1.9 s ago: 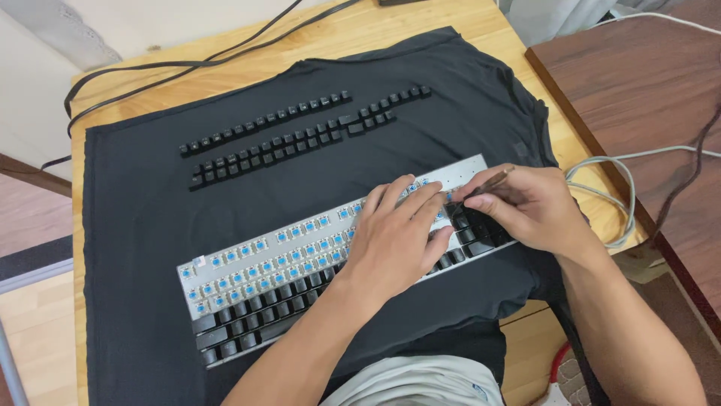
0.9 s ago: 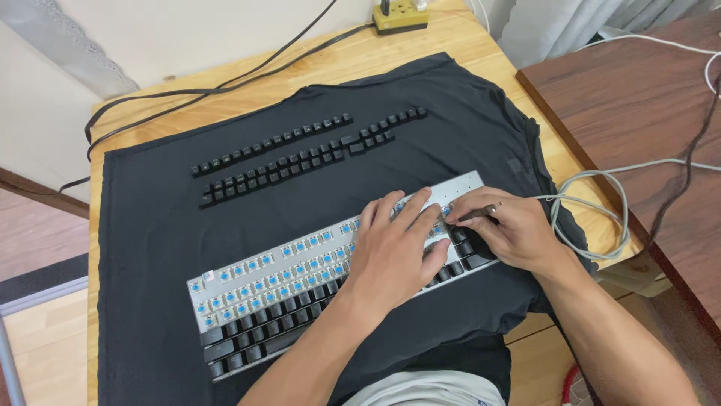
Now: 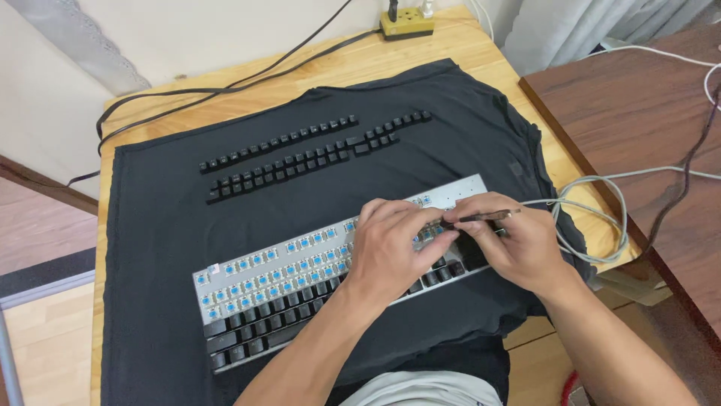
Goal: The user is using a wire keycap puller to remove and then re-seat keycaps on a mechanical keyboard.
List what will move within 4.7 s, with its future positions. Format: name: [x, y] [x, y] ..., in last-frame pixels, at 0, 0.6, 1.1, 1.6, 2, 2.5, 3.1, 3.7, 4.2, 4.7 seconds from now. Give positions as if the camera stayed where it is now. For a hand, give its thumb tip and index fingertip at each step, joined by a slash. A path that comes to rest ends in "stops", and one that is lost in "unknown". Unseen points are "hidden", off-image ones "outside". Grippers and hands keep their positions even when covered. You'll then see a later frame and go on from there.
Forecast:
wire keycap puller: [487, 217] [495, 211] [466, 238] [483, 208] [428, 136] [411, 130] [463, 126] [517, 188] [494, 208] [517, 188]
small black keycap: [447, 223] [443, 220] [434, 222] [447, 196] [420, 163] [397, 135] stops
left hand: [450, 234]/[440, 212] [446, 232]/[441, 215] [437, 233]/[430, 217] [428, 229]/[432, 202] [433, 232]/[435, 217] [431, 232]/[435, 216] [440, 239]/[442, 222] [456, 253]/[458, 229] [453, 254]/[446, 219] [455, 255]/[445, 223]
right hand: [459, 214]/[454, 217] [459, 217]/[468, 206] [442, 224]/[437, 216] [450, 205]/[446, 193] [421, 142]/[417, 130] [406, 134]/[404, 130] [479, 151]/[455, 132] [495, 203]/[494, 192] [470, 218]/[467, 208] [482, 196]/[481, 199]

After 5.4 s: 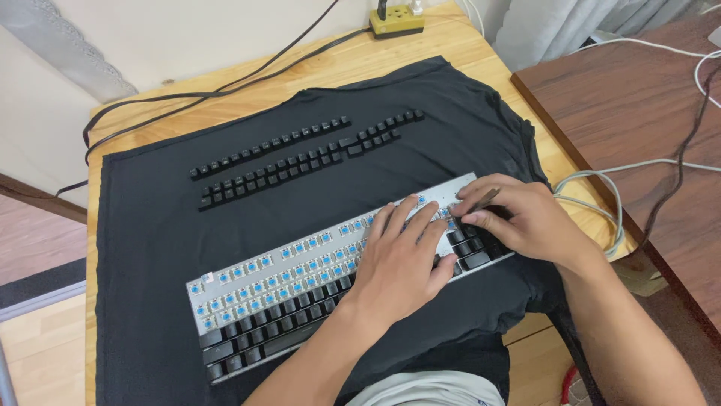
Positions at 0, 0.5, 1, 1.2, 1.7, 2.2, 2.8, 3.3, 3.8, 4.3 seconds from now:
wire keycap puller: [482, 202] [473, 212] [493, 208] [492, 207] [489, 219] [488, 209] [510, 233] [474, 240] [454, 145] [412, 128]
small black keycap: [463, 223] [463, 223] [463, 223] [463, 223] [446, 228] [445, 226] [435, 224] [439, 223] [431, 141] [403, 129]
left hand: [452, 256]/[442, 224] [453, 256]/[445, 226] [453, 256]/[443, 224] [453, 257]/[443, 225] [454, 239]/[440, 217] [450, 239]/[442, 213] [441, 235]/[436, 209] [434, 233]/[431, 211] [442, 240]/[433, 204] [443, 240]/[431, 204]
right hand: [468, 212]/[461, 214] [475, 218]/[463, 213] [468, 210]/[461, 213] [469, 210]/[464, 215] [457, 222]/[455, 224] [459, 217]/[461, 210] [471, 217]/[471, 225] [449, 224]/[439, 214] [438, 147]/[433, 136] [417, 133]/[403, 120]

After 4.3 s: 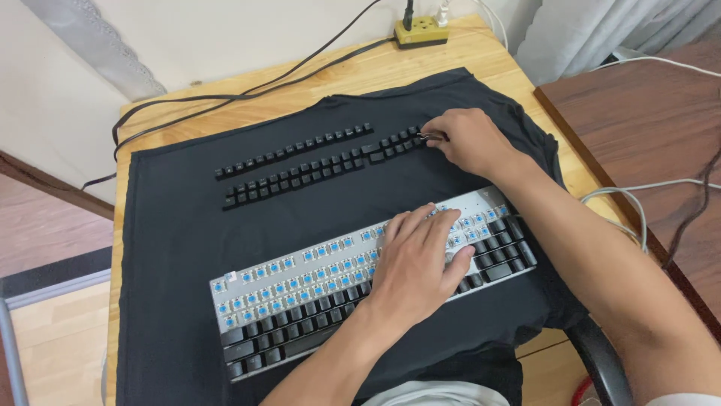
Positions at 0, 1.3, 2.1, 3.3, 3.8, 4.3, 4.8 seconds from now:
wire keycap puller: [435, 136] [555, 188] [525, 217] [576, 199] [553, 208] [551, 207] [563, 240]
small black keycap: [500, 228] [500, 228] [500, 228] [515, 220] [498, 224] [499, 227] [487, 225]
left hand: [468, 249]/[456, 213] [514, 267]/[486, 202] [511, 280]/[483, 207] [509, 280]/[483, 213] [505, 236]/[491, 219] [504, 239]/[492, 220] [492, 235]/[490, 212]
right hand: [439, 142]/[425, 129] [537, 204]/[531, 194] [507, 228]/[498, 221] [538, 208]/[528, 211] [510, 216]/[511, 214] [511, 212]/[510, 211] [542, 215]/[534, 240]

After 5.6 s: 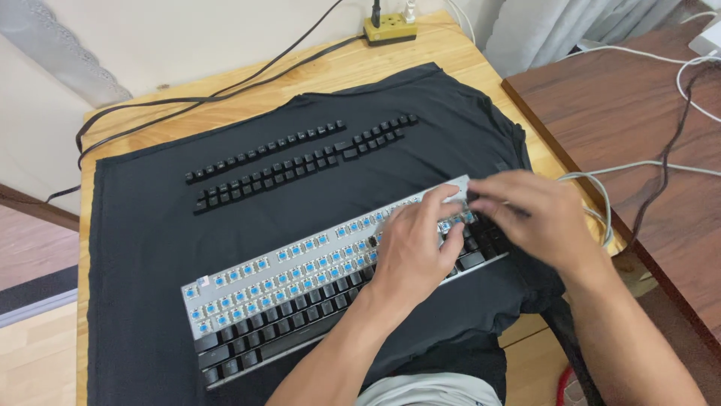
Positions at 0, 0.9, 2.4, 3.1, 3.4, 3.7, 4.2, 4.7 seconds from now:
wire keycap puller: [507, 206] [410, 130] [501, 177] stops
small black keycap: [473, 195] [406, 129] stops
long black keycap: hidden hidden [486, 213] [481, 211] [482, 213] [485, 211] [489, 196] [437, 128]
left hand: [458, 226]/[458, 189] [472, 239]/[463, 218] [474, 220]/[487, 208] [464, 214]/[479, 202] [463, 217]/[476, 206] [462, 212]/[477, 205] [477, 207]/[486, 184] [483, 264]/[475, 230]
right hand: [477, 202]/[470, 191] [412, 130]/[408, 120] [480, 233]/[492, 220] [474, 219]/[495, 224] [470, 220]/[495, 231] [472, 220]/[493, 235] [498, 207]/[496, 199] [442, 131]/[437, 126]

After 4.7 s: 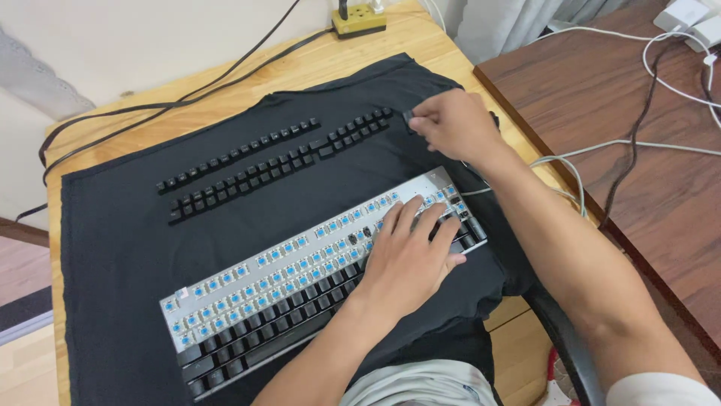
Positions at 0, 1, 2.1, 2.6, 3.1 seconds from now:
wire keycap puller: [469, 168] [469, 168] [478, 200] [473, 218] [527, 193]
left hand: [463, 254]/[453, 221] [459, 255]/[454, 227] [457, 255]/[439, 217] [454, 257]/[442, 208] [457, 260]/[442, 208]
right hand: [416, 124]/[411, 118] [425, 116]/[428, 115] [471, 210]/[466, 204] [456, 216]/[457, 218] [490, 197]/[491, 198]

